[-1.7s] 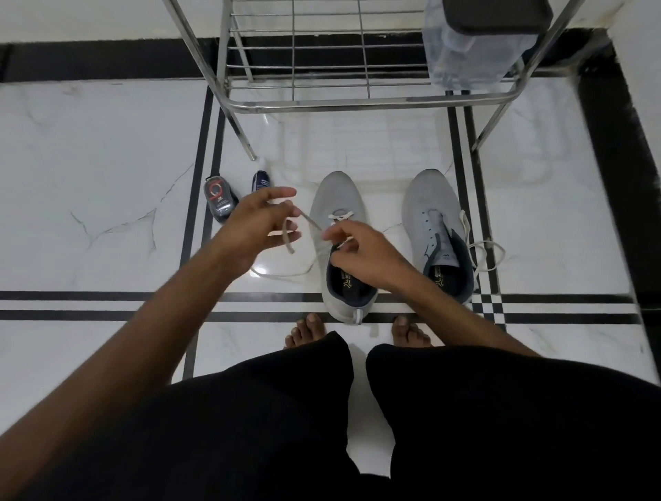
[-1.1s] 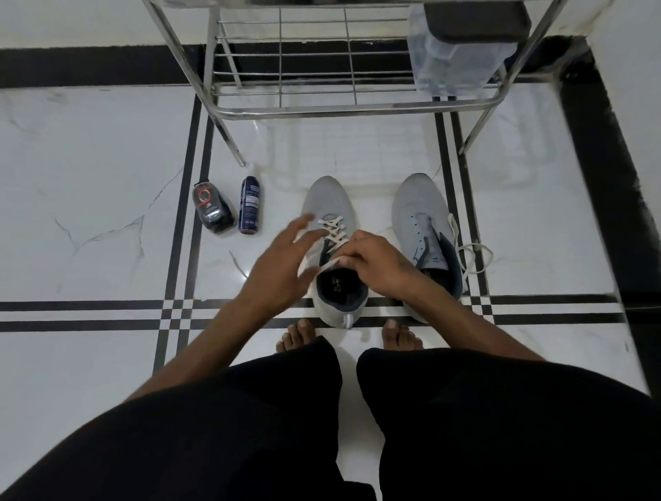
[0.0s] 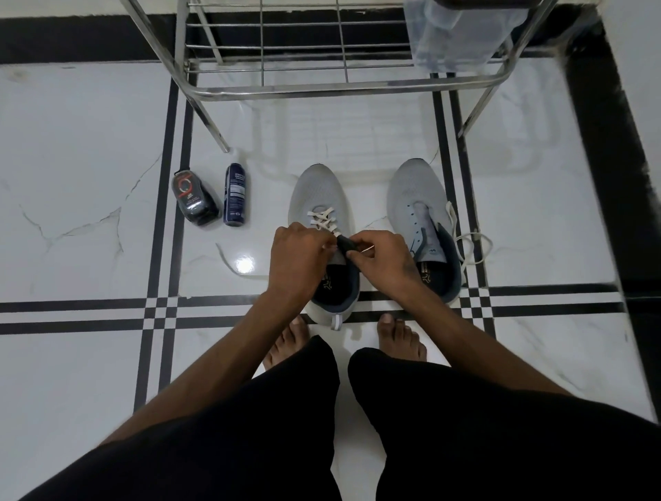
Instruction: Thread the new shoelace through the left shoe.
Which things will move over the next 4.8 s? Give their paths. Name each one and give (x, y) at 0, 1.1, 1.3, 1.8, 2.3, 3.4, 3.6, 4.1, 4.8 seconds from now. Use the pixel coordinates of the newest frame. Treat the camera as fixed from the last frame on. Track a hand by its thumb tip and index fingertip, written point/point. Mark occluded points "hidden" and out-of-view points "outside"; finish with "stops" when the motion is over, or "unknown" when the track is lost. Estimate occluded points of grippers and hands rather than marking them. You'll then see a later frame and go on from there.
white shoelace: (326, 225) (330, 224) (329, 224) (328, 223) (328, 224) (330, 235) (330, 234) (340, 234) (341, 235)
left hand: (329, 245)/(329, 245) (343, 250)/(341, 252) (341, 252)/(340, 253) (335, 252)/(332, 252) (341, 246)/(331, 242) (322, 263)/(269, 222) (322, 265)/(278, 225) (321, 262)/(296, 259) (297, 171)/(304, 162)
right hand: (350, 252)/(345, 242) (350, 259)/(349, 250) (350, 258)/(350, 250) (353, 261)/(350, 251) (352, 249)/(345, 249) (421, 210)/(419, 213) (422, 224)/(416, 208) (360, 240)/(373, 251) (355, 153)/(351, 148)

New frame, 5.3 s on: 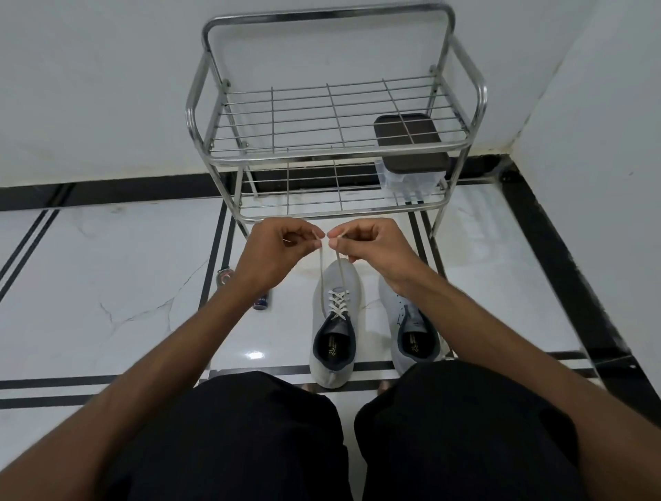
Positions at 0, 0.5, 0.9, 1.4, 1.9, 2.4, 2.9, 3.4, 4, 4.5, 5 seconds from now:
white shoelace: (337, 294) (338, 293) (336, 292) (341, 292) (336, 296) (337, 294) (338, 309) (338, 311) (338, 308) (336, 304) (337, 309)
left hand: (320, 245)/(321, 237) (324, 237)/(326, 233) (332, 229)/(334, 226) (336, 274)/(343, 291) (327, 281)/(334, 278) (305, 266)/(309, 268) (242, 324)/(236, 314) (312, 325)/(309, 327) (335, 294)/(342, 288) (339, 308)/(323, 293) (327, 299)/(328, 294)
right hand: (333, 245)/(332, 239) (341, 227)/(342, 226) (329, 279)/(317, 278) (347, 274)/(346, 261) (333, 274)/(332, 261) (341, 263)/(341, 266) (401, 302)/(405, 286) (354, 315)/(361, 320) (343, 294)/(336, 299) (337, 296)/(334, 292) (340, 309)/(333, 307)

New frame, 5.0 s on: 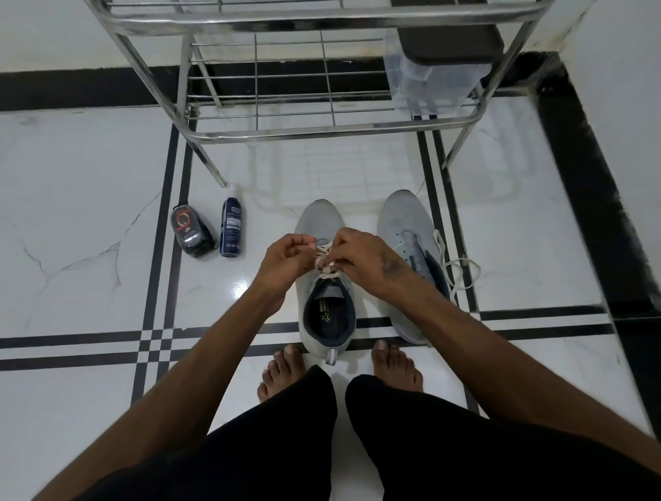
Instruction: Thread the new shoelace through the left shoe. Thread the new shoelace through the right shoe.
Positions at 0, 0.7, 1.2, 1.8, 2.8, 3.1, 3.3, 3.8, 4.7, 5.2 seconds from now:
grey sneaker (left foot): (324, 279) (324, 279) (301, 269) (262, 264) (280, 252) stops
grey sneaker (right foot): (412, 263) (412, 263) (412, 263) (412, 263) (366, 262) (374, 262) (377, 262) (372, 264) (373, 268) (371, 271)
white shoelace: (325, 261) (321, 263) (266, 255) stops
white shoelace: (456, 271) (456, 271) (456, 271) (456, 271) (437, 248) (443, 266) (443, 267) (454, 242) (450, 246) (451, 250)
left hand: (313, 251)/(315, 244) (283, 265)/(287, 261) (279, 299)/(282, 278) (251, 280)/(246, 259) (360, 274)/(345, 251) (366, 270)/(354, 252) (370, 250)/(365, 240) (374, 238)/(376, 234) (380, 244)/(376, 240) (378, 246)/(375, 241)
right hand: (330, 264)/(321, 261) (367, 287)/(360, 281) (326, 298)/(317, 279) (306, 271)/(308, 253) (442, 245)/(445, 249) (445, 237)/(447, 244) (446, 234)/(445, 243) (390, 231)/(386, 233) (387, 245)/(380, 244) (390, 246)/(382, 239)

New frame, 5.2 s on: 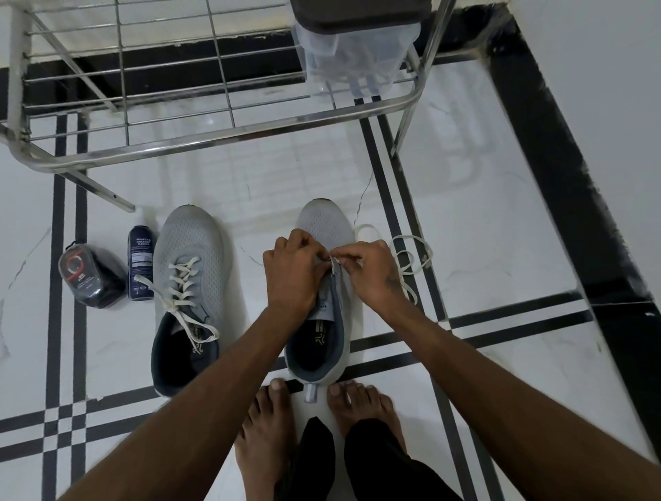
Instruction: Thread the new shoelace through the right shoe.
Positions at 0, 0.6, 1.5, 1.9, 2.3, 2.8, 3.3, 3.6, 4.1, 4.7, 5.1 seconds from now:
grey sneaker (right foot): (320, 292) (317, 303) (313, 317) (303, 324) stops
white shoelace: (407, 260) (396, 268) (351, 270) (325, 279) (287, 286) (299, 286) (295, 286) (324, 283) (339, 282) (332, 275) (334, 268)
left hand: (325, 261)/(321, 255) (314, 259)/(307, 262) (298, 285)/(302, 256) (260, 282)/(259, 281) (197, 246)/(195, 235) (264, 280)/(263, 265) (207, 268)/(197, 269) (290, 282)/(286, 272) (281, 284)/(281, 270) (270, 286)/(282, 274) (270, 284)/(281, 271)
right hand: (340, 259)/(330, 251) (309, 288)/(326, 271) (332, 306)/(339, 312) (325, 307)/(336, 319) (323, 304)/(327, 307) (324, 305)/(328, 306) (321, 304)/(325, 312) (356, 276)/(346, 246) (385, 266)/(378, 259) (344, 295)/(346, 276) (392, 288)/(392, 272)

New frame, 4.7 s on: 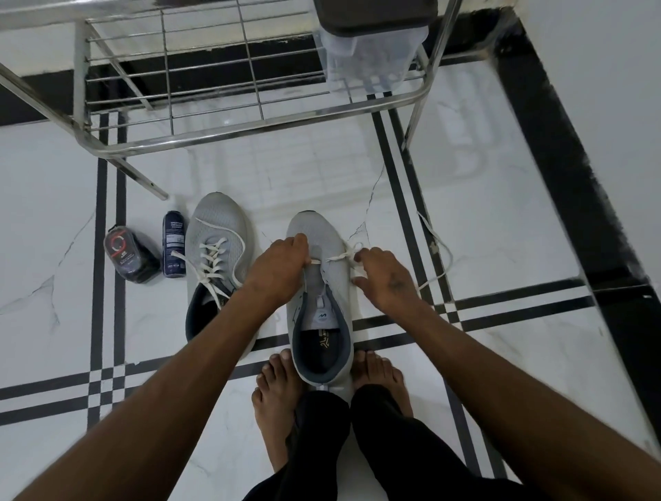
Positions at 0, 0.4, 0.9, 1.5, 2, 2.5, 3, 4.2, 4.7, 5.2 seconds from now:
white shoelace: (346, 255) (348, 249) (339, 255) (333, 258) (328, 257) (324, 260) (322, 263) (329, 258) (321, 259) (316, 258)
left hand: (289, 265)/(300, 255) (289, 263)/(299, 252) (289, 262)/(296, 258) (294, 253)/(291, 253) (295, 248)/(293, 254) (289, 251)/(289, 257) (286, 266)/(291, 266) (302, 266)/(299, 262) (301, 264)/(299, 264) (266, 250)/(260, 245)
right hand: (356, 276)/(358, 259) (401, 271)/(401, 256) (387, 253)/(378, 255) (349, 261)/(342, 248) (345, 250)/(338, 257) (314, 267)/(329, 251) (341, 272)/(338, 269) (352, 235)/(357, 256) (343, 251)/(339, 257) (339, 272)/(336, 261)

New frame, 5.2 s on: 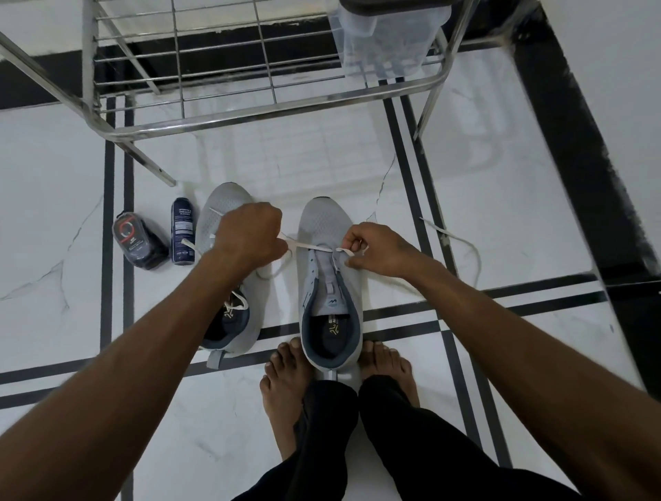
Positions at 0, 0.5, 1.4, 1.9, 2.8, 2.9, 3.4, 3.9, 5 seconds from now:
white shoelace: (325, 248) (336, 240) (347, 253) (336, 256) (364, 251) (365, 251) (338, 237) (334, 257) (319, 262)
left hand: (276, 238)/(269, 234) (293, 232)/(291, 222) (329, 256)/(324, 252) (293, 241)/(284, 244) (257, 200)/(245, 213) (257, 198)/(249, 213) (315, 232)/(321, 235) (335, 269)/(313, 243) (315, 266)/(311, 251)
right hand: (349, 262)/(345, 251) (363, 234)/(361, 245) (339, 267)/(341, 247) (369, 248)/(375, 260) (437, 206)/(428, 215) (437, 224)/(430, 229) (352, 236)/(347, 234) (338, 255)/(333, 247) (323, 262)/(326, 270)

